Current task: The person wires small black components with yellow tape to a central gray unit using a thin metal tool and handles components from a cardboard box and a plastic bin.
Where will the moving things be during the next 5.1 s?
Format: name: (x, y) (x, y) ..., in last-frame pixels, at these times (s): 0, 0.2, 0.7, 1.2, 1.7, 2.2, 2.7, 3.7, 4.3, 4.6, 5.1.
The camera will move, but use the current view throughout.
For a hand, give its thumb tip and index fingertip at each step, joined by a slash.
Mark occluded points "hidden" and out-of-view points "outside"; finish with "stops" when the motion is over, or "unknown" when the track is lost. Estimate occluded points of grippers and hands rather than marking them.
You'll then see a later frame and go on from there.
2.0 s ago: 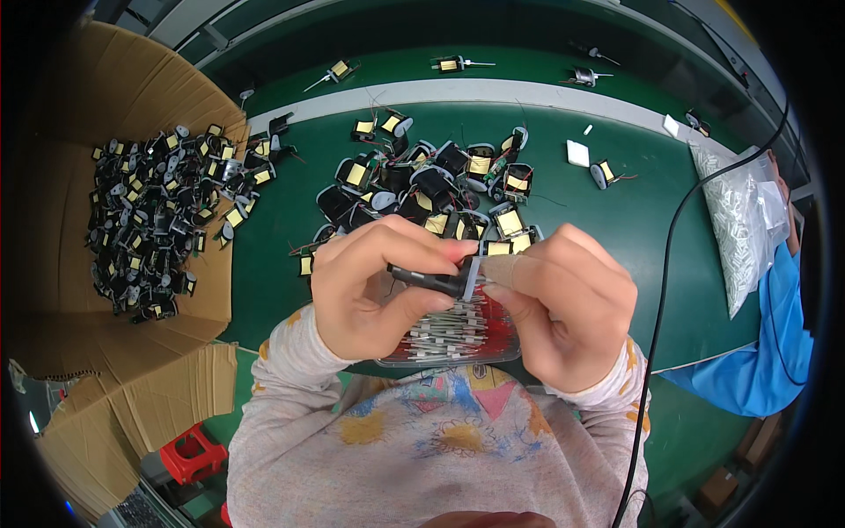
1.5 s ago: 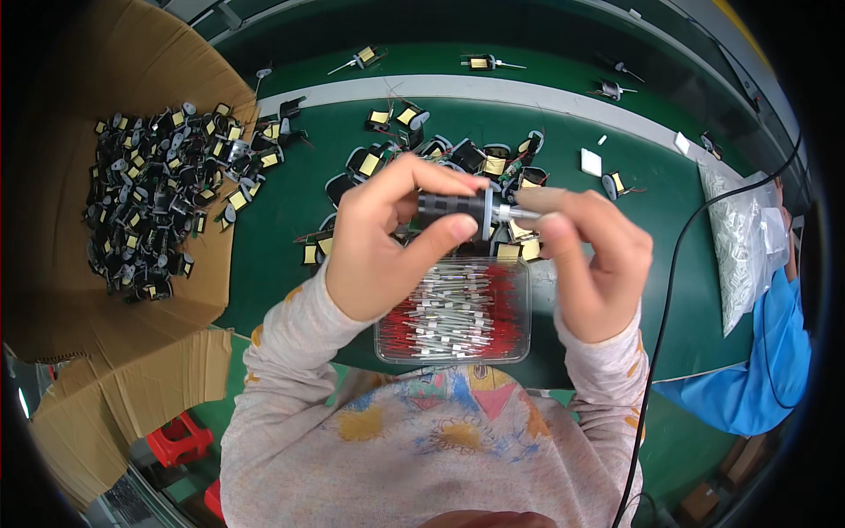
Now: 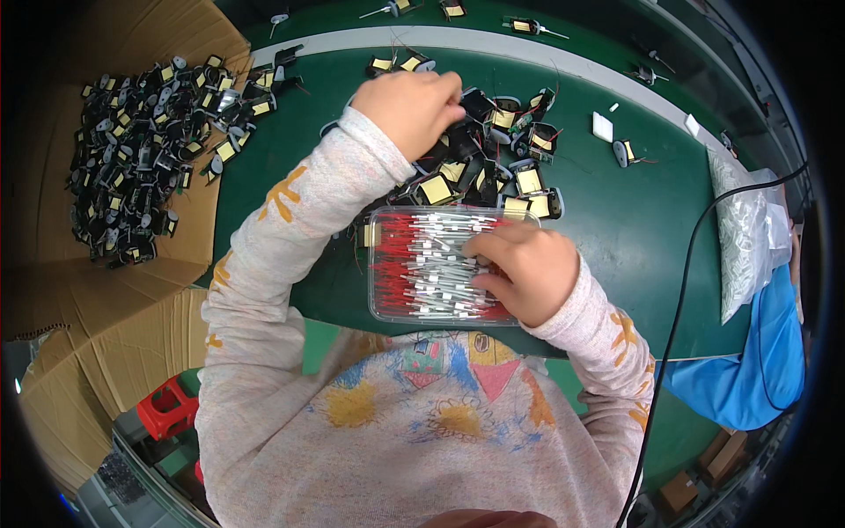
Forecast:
black component with yellow tape and gray cap: hidden hidden hidden hidden (497, 143) (489, 157) (493, 168) (483, 163) (485, 167) (488, 179) (477, 188)
thin metal probe with red wires: hidden hidden (497, 250) (546, 212) (538, 197) (633, 199) (619, 201) (596, 200) (561, 195) (534, 184) (523, 203)
left hand: (451, 109)/(442, 98) (458, 121)/(450, 109) (435, 175)/(446, 168) (479, 181)/(489, 168) (497, 181)/(509, 105) (498, 202)/(511, 139) (501, 211)/(517, 148) (493, 197)/(500, 134) (488, 197)/(499, 138) (497, 212)/(514, 142) (493, 232)/(478, 145)
right hand: (490, 281)/(479, 254) (489, 284)/(471, 253) (520, 261)/(494, 224) (532, 231)/(530, 176) (550, 210)/(542, 112) (621, 229)/(723, 190) (617, 208)/(716, 161) (567, 220)/(686, 142) (560, 219)/(616, 165) (543, 201)/(563, 171) (558, 256)/(556, 188)

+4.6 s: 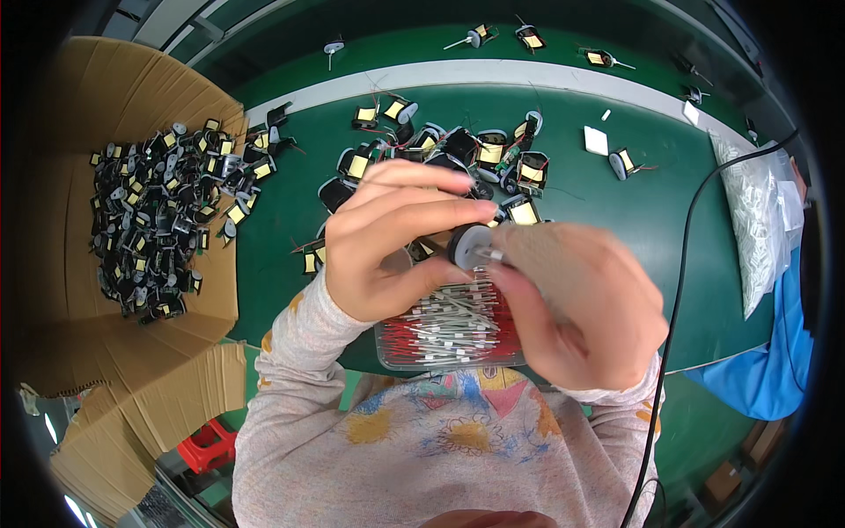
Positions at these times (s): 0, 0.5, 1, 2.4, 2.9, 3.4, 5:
black component with yellow tape and gray cap: (459, 247) (440, 267) (455, 282) (456, 25) (518, 150) (534, 86) (468, 45)
thin metal probe with red wires: (495, 256) (487, 272) (488, 289) (501, 20) (570, 154) (567, 93) (480, 56)
thin metal probe with red wires: hidden hidden hidden (584, 316) (584, 316) (584, 316) (534, 254)
left hand: (475, 274)/(479, 208) (465, 301)/(435, 228) (470, 306)/(433, 281) (451, 28)/(449, 21) (534, 171)/(523, 151) (540, 89)/(539, 81) (464, 336)/(490, 293)
right hand: (511, 266)/(518, 245) (534, 314)/(516, 260) (537, 346)/(508, 278) (625, 136)/(630, 96) (577, 160)/(581, 150) (588, 99)/(592, 80) (541, 237)/(584, 159)

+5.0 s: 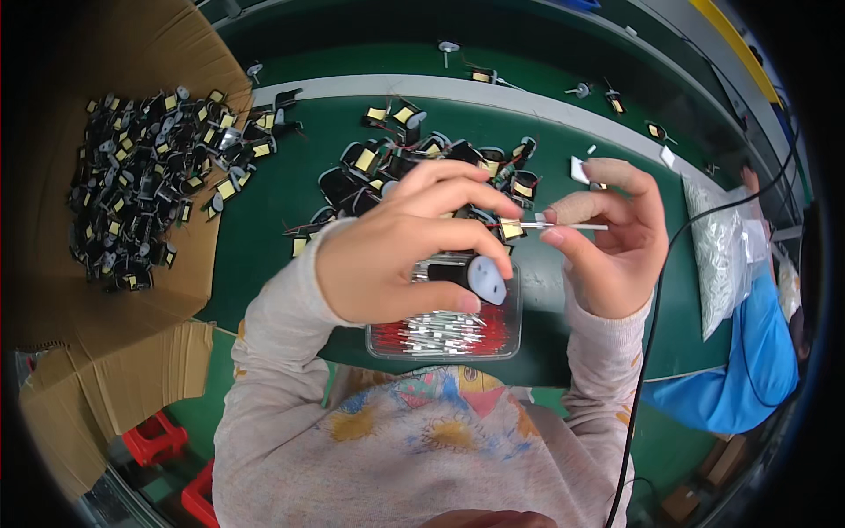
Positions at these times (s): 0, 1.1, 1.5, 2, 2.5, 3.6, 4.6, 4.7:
black component with yellow tape and gray cap: (469, 277) (474, 182) (491, 213) (488, 203) (491, 205) (473, 213) (496, 48) (504, 62)
thin metal probe with red wires: (554, 226) (596, 207) (597, 214) (575, 261) (562, 282) (516, 217) (523, 50) (527, 65)
left hand: (468, 314)/(495, 275) (477, 228)/(494, 176) (488, 239)/(492, 196) (478, 229)/(493, 189) (473, 231)/(478, 193) (472, 239)/(463, 216) (470, 71)/(474, 57) (470, 103)/(480, 90)
right hand: (542, 229)/(582, 170) (581, 237)/(606, 209) (576, 248)/(608, 216) (520, 282)/(581, 242) (509, 299)/(569, 251) (530, 256)/(521, 208) (583, 178)/(594, 141) (577, 200)/(586, 159)

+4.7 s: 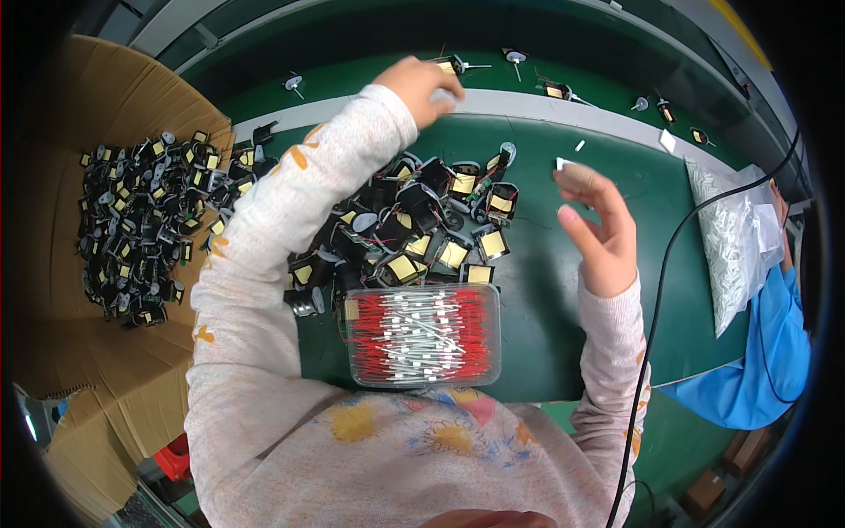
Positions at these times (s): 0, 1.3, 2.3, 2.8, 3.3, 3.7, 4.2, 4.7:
black component with yellow tape and gray cap: hidden (398, 234) (435, 290) (431, 292) (431, 292) (426, 283) (428, 287) (427, 291)
thin metal probe with red wires: hidden (523, 317) (502, 357) (494, 368) (490, 371) (474, 374) (496, 357) (486, 369)
left hand: (445, 111)/(454, 95) (404, 261)/(402, 211) (412, 301)/(438, 259) (412, 308)/(429, 263) (416, 300)/(421, 269) (414, 289)/(417, 263) (403, 293)/(425, 263) (412, 295)/(422, 267)
right hand: (559, 215)/(569, 165) (485, 334)/(509, 304) (474, 352)/(504, 344) (474, 361)/(488, 366) (476, 361)/(487, 367) (464, 368)/(472, 371) (477, 361)/(483, 329) (482, 391)/(476, 342)

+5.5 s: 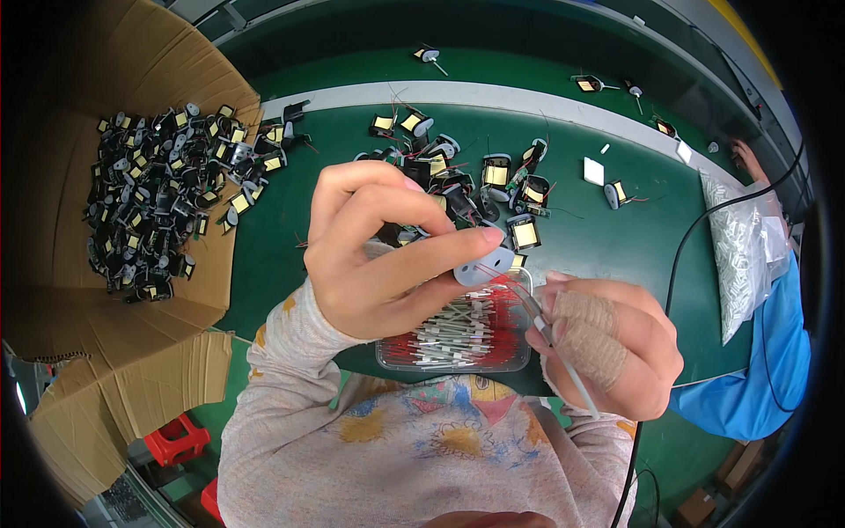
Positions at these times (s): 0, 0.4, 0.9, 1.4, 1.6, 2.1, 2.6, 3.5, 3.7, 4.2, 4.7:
thin metal probe with red wires: (548, 335) (544, 338) (529, 341) (552, 328) (548, 334) (545, 335) (547, 340) (534, 331) (538, 299) (533, 275) (523, 273)
left hand: (450, 275)/(493, 232) (441, 267)/(489, 230) (458, 261)/(476, 230) (452, 269)/(487, 234) (457, 269)/(486, 232) (454, 265)/(486, 231) (454, 279)/(483, 237) (448, 274)/(479, 247) (464, 281)/(491, 243) (492, 299)/(459, 268) (479, 298)/(464, 277)
right hand: (523, 323)/(558, 328) (522, 325)/(560, 326) (508, 329)/(542, 336) (519, 321)/(557, 313) (518, 324)/(554, 317) (512, 320)/(545, 318) (512, 329)/(549, 325) (518, 315)/(533, 301) (520, 293)/(527, 271) (536, 280)/(550, 251) (539, 292)/(536, 253)

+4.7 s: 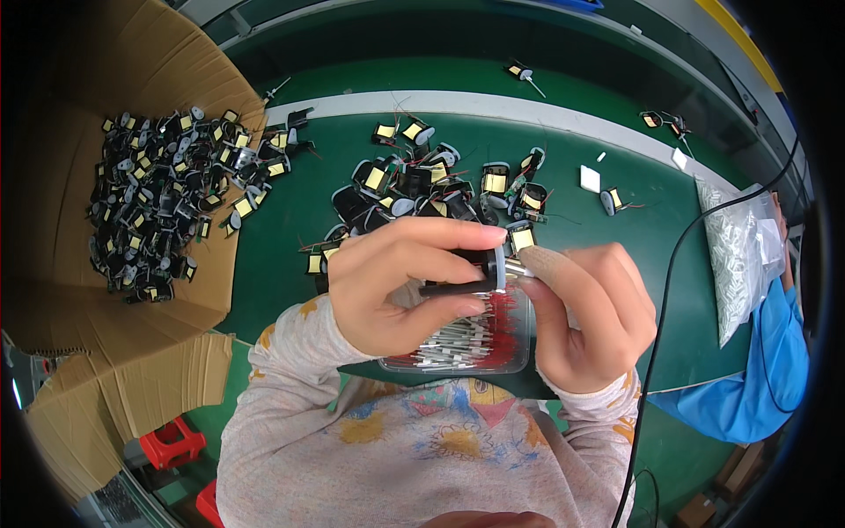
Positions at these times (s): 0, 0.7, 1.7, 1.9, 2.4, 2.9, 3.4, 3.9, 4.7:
black component with yellow tape and gray cap: (469, 271) (468, 243) (488, 83) stops
black component with yellow tape and gray cap: (442, 157) (442, 157) hidden hidden (459, 103) (425, 127) (480, 183) (485, 217) (486, 224)
thin metal probe with red wires: (520, 271) (510, 242) (481, 70) stops
thin metal probe with red wires: hidden hidden hidden hidden hidden (511, 271) (615, 257) (599, 248) (575, 292)
left hand: (479, 298)/(465, 276) (480, 256)/(466, 238) (465, 155)/(453, 153) (460, 153)/(454, 143) (462, 113)/(462, 92) (419, 99)/(434, 97) (479, 197)/(485, 151) (486, 229)/(497, 189) (480, 228)/(493, 191)
right hand: (536, 292)/(533, 253) (526, 263)/(519, 231) (559, 234)/(553, 200) (547, 258)/(538, 231) (486, 317)/(470, 302) (505, 283)/(500, 266) (555, 253)/(598, 240) (557, 258)/(589, 245) (552, 276)/(579, 277)

